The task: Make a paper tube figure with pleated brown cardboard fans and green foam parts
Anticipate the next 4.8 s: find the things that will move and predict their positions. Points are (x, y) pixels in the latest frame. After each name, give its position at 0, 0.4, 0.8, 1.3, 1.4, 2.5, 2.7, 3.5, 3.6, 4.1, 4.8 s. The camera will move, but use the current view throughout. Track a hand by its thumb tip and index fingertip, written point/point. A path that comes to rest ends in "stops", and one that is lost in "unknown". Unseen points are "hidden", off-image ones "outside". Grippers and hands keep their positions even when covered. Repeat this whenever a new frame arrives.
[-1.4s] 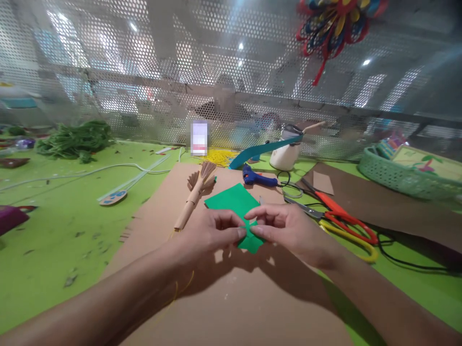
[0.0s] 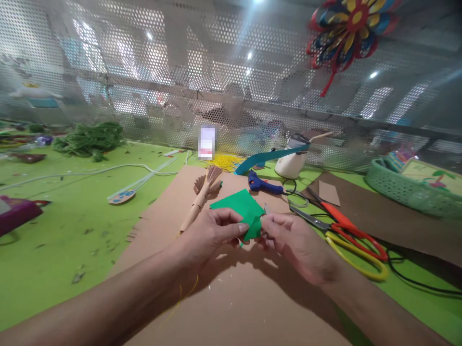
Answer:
left hand: (253, 228)/(246, 232) (240, 210)/(248, 226) (251, 228)/(248, 234) (253, 229)/(248, 235) (253, 228)/(249, 233) (253, 231)/(245, 239) (253, 230)/(245, 236) (259, 243)/(249, 236) (257, 239)/(244, 238) (259, 239)/(245, 238) (246, 216)/(246, 223)
right hand: (261, 220)/(257, 234) (258, 226)/(257, 227) (258, 228)/(256, 228) (262, 221)/(260, 229) (266, 214)/(263, 227) (258, 231)/(266, 242) (258, 230)/(264, 240) (258, 226)/(262, 233) (258, 226)/(262, 232) (262, 221)/(264, 233) (259, 226)/(262, 236)

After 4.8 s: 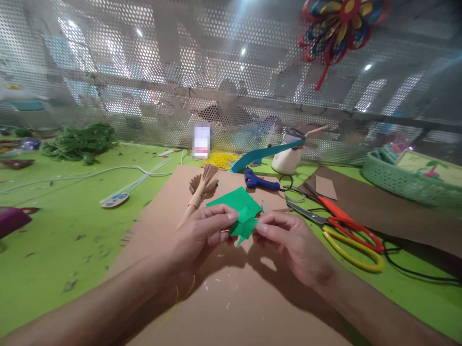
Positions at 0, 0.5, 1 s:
left hand: (240, 216)/(241, 223) (246, 224)/(240, 227) (251, 232)/(248, 234)

